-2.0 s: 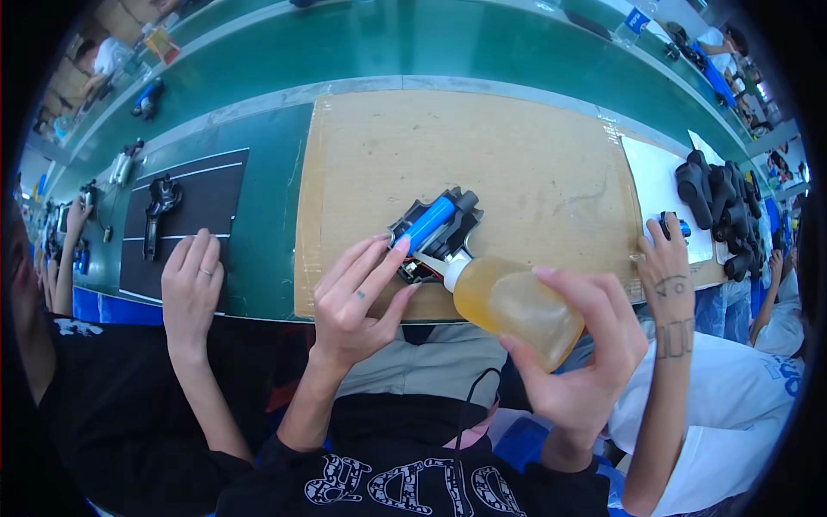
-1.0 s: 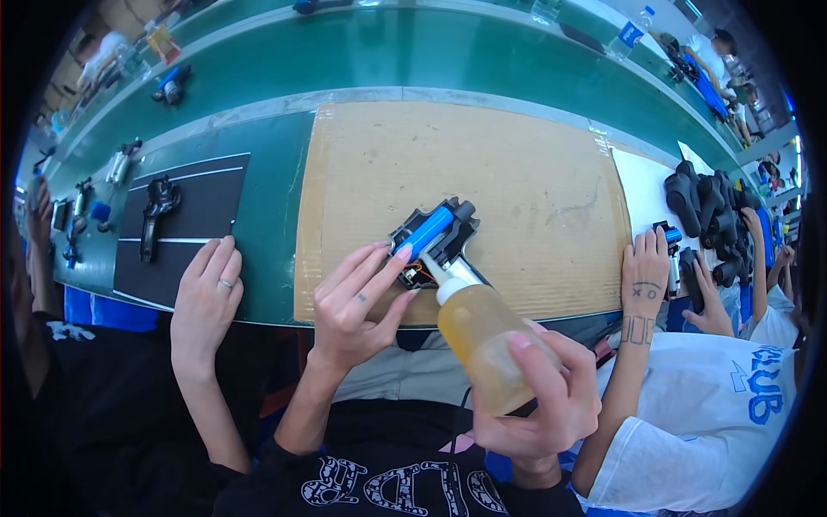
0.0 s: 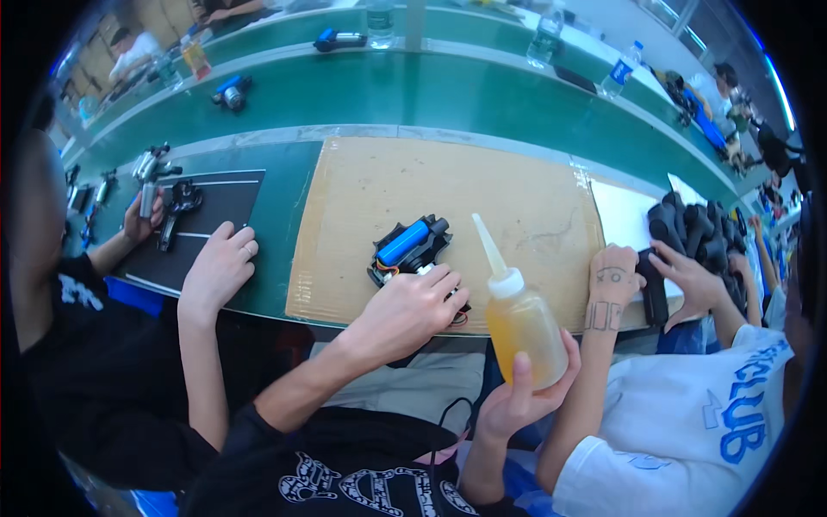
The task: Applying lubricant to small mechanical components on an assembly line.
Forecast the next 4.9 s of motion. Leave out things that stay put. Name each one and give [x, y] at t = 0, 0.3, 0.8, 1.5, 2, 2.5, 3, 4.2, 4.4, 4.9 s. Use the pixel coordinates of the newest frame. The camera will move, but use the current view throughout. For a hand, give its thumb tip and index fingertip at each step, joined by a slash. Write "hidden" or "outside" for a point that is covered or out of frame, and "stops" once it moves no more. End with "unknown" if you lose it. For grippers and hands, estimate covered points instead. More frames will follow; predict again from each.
squeeze bottle of yellow oil: [523, 330] [562, 309] [542, 289] [520, 270] [533, 272] [545, 260] [532, 251] [508, 272] stops
black motor assembly with blue battery: [413, 258] [529, 200] [638, 275] stops
black motor assembly with blue battery: [233, 92] [233, 92] [233, 92] [308, 75] [368, 201] [383, 230] [414, 242] [424, 249] [425, 245] [433, 259]
left hand: [440, 312]/[461, 293] [539, 246]/[535, 245] [488, 142]/[506, 138] [301, 92]/[315, 85] [384, 192]/[389, 186] [449, 292]/[465, 273] [391, 267]/[383, 228] [396, 270]/[386, 238] [396, 271]/[386, 239] [402, 280]/[391, 247]
right hand: [515, 353]/[564, 331] [543, 332]/[580, 312] [543, 309]/[573, 300] [519, 294]/[553, 289] [533, 289]/[562, 288] [544, 281]/[569, 276] [543, 275]/[542, 247] [420, 282]/[421, 258] [416, 280]/[417, 252] [502, 307]/[547, 293]

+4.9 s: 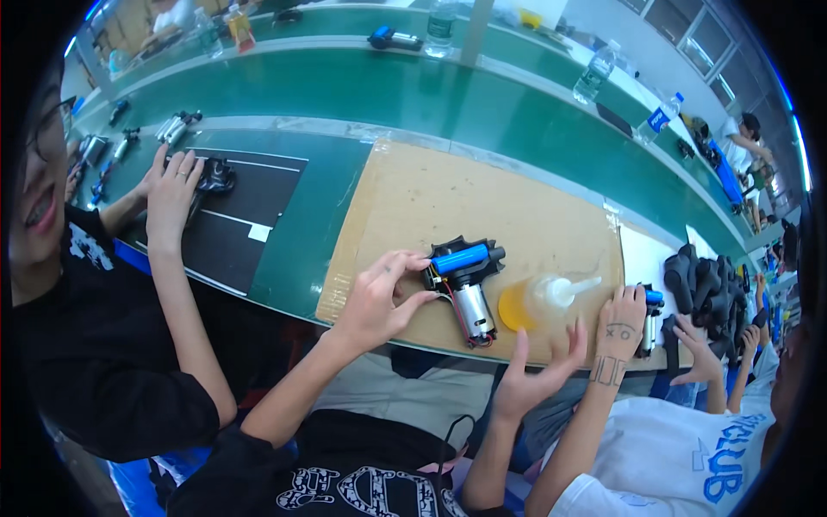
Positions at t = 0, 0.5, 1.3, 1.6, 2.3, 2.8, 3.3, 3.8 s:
squeeze bottle of yellow oil: [535, 302] [536, 346] [510, 349] [505, 352] [508, 357] [529, 363] [554, 360] [524, 339]
left hand: [429, 294]/[424, 261] [422, 295]/[422, 261] [432, 304]/[428, 268] [428, 303]/[424, 269] [424, 302]/[427, 267] [429, 307]/[426, 266] [408, 306]/[408, 248] [422, 294]/[428, 272]
right hand: [523, 329]/[566, 321] [512, 365]/[557, 331] [491, 369]/[540, 336] [487, 376]/[534, 348] [484, 380]/[537, 355] [509, 381]/[567, 366] [532, 380]/[590, 358] [501, 361]/[548, 328]

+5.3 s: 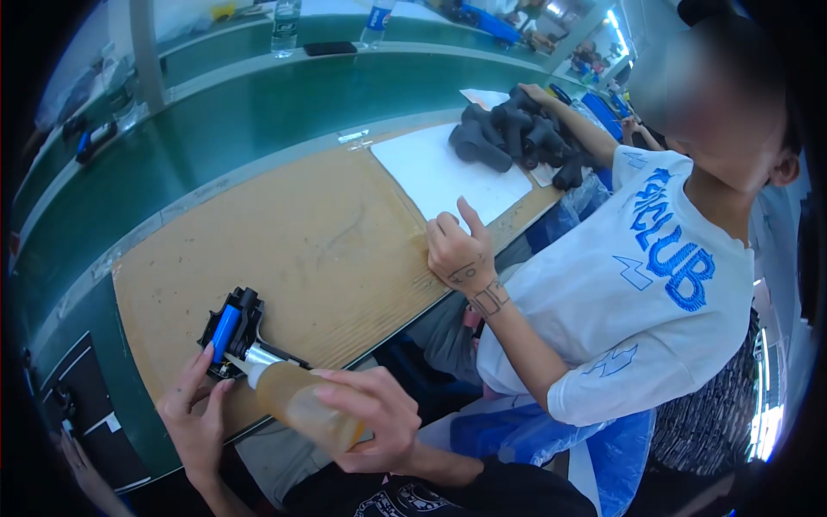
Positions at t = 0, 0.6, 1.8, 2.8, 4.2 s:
squeeze bottle of yellow oil: [308, 405] [405, 362] [263, 294] [287, 310] [300, 316]
black motor assembly with blue battery: [240, 333] [257, 317] hidden [333, 195] [333, 195]
left hand: [223, 384]/[204, 342] [303, 359]/[309, 332] [264, 328]/[217, 295] unknown
right hand: [322, 422]/[324, 385] [423, 391]/[448, 330] [239, 328]/[246, 272] [269, 346]/[289, 282] [280, 348]/[308, 292]

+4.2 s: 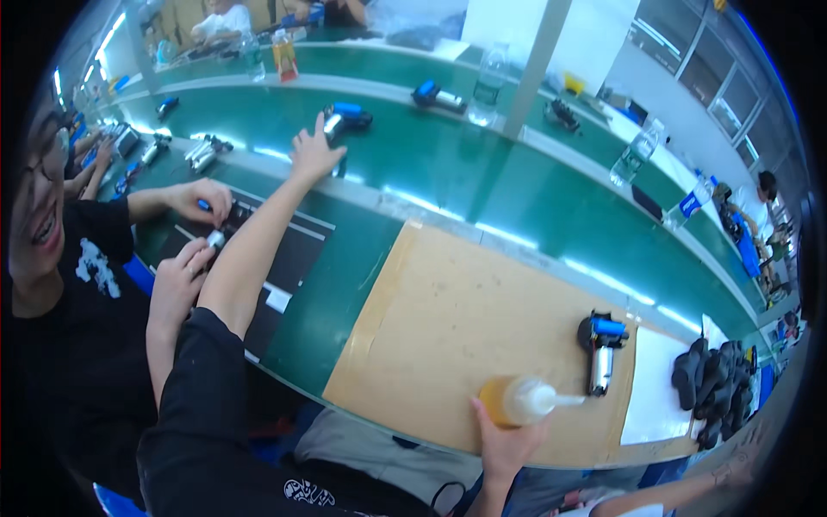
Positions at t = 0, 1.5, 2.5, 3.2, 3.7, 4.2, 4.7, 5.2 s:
squeeze bottle of yellow oil: [514, 401] [531, 392] [531, 393] [531, 393] [542, 413] [512, 459] [497, 451] [501, 449]
black motor assembly with blue battery: [344, 120] [344, 120] [454, 335] [446, 349] [455, 366] stops
left hand: [346, 149]/[322, 110] [429, 406]/[420, 363] [411, 368]/[412, 340] [412, 368]/[408, 340] [415, 382]/[409, 354] [413, 387]/[409, 362] stops
right hand: [473, 403]/[531, 390] [493, 393]/[551, 382] [429, 373]/[434, 361] [449, 403]/[473, 396] [504, 428]/[559, 399] [501, 472]/[540, 447] [489, 463]/[522, 437] [489, 460]/[526, 437]

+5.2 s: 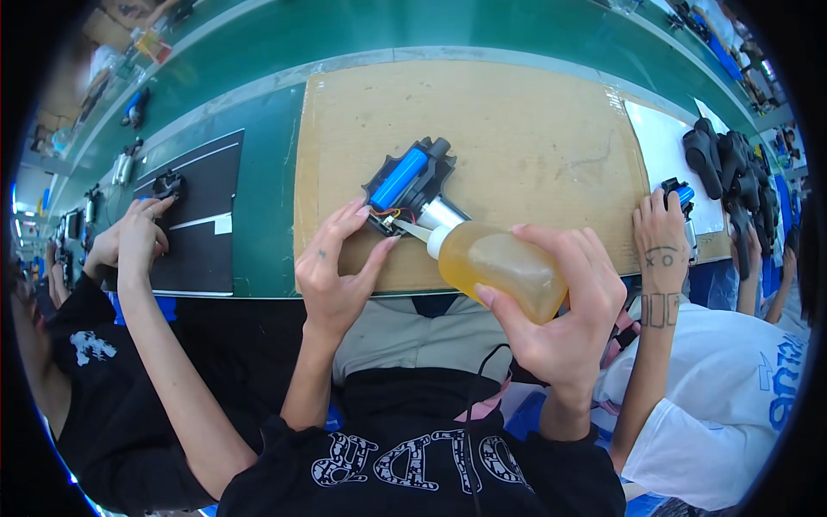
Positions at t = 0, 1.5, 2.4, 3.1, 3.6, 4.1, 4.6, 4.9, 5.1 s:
squeeze bottle of yellow oil: [500, 268] [493, 236] [483, 296] [544, 266] [580, 255] [563, 222] [554, 219] [560, 214] [563, 204]
black motor assembly with blue battery: [412, 191] [412, 191] [412, 191] [420, 187] [594, 121] [686, 212] stops
black motor assembly with blue battery: [136, 107] [136, 107] [136, 107] [136, 107] [136, 107] [272, 33] [328, 5] [403, 106] [440, 200]
left hand: [388, 239]/[363, 211] [387, 240]/[375, 197] [390, 239]/[379, 198] [461, 244]/[478, 215] [589, 170]/[597, 163] [270, 43]/[289, 17] [320, 37]/[325, 30] [389, 162]/[400, 142] [439, 243]/[442, 227]
right hand: [494, 288]/[523, 238] [498, 256]/[508, 193] [480, 311]/[507, 277] [541, 288]/[587, 253] [582, 287]/[622, 259] [574, 239]/[592, 223] [566, 238]/[585, 218] [572, 230]/[588, 212] [577, 225]/[589, 206]

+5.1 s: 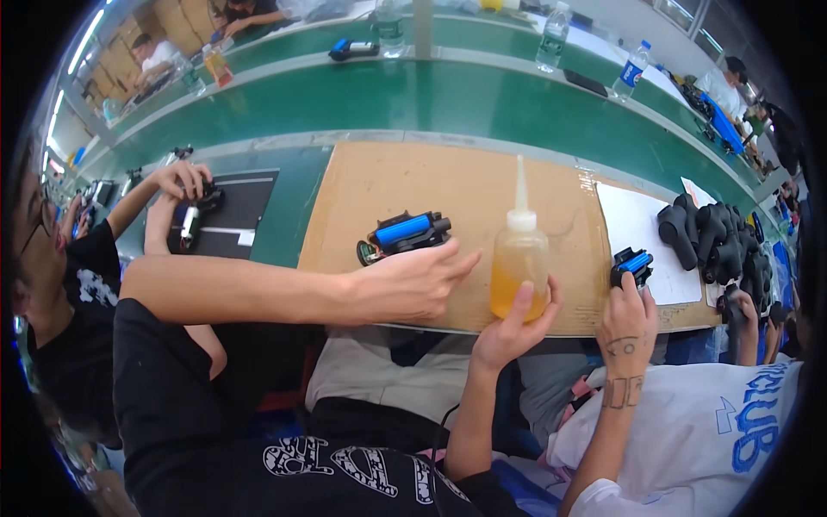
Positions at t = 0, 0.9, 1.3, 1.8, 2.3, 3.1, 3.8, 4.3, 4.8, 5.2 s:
squeeze bottle of yellow oil: [519, 268] [490, 274] [481, 284] [460, 323] [439, 322] [448, 339] [449, 319] [441, 315] [440, 319] [465, 309]
left hand: [411, 289]/[416, 277] [379, 275]/[373, 235] [383, 273]/[376, 231] [387, 271]/[387, 229] [391, 265]/[396, 227] [393, 273]/[398, 234] [393, 273]/[407, 232] stops
right hand: [527, 284]/[545, 272] [487, 286]/[516, 266] [477, 303]/[514, 275] [454, 342]/[480, 302] [440, 343]/[455, 299] [442, 356]/[467, 320] [450, 338]/[469, 297] [441, 333]/[456, 289] [440, 336]/[453, 295] [462, 323]/[488, 293]

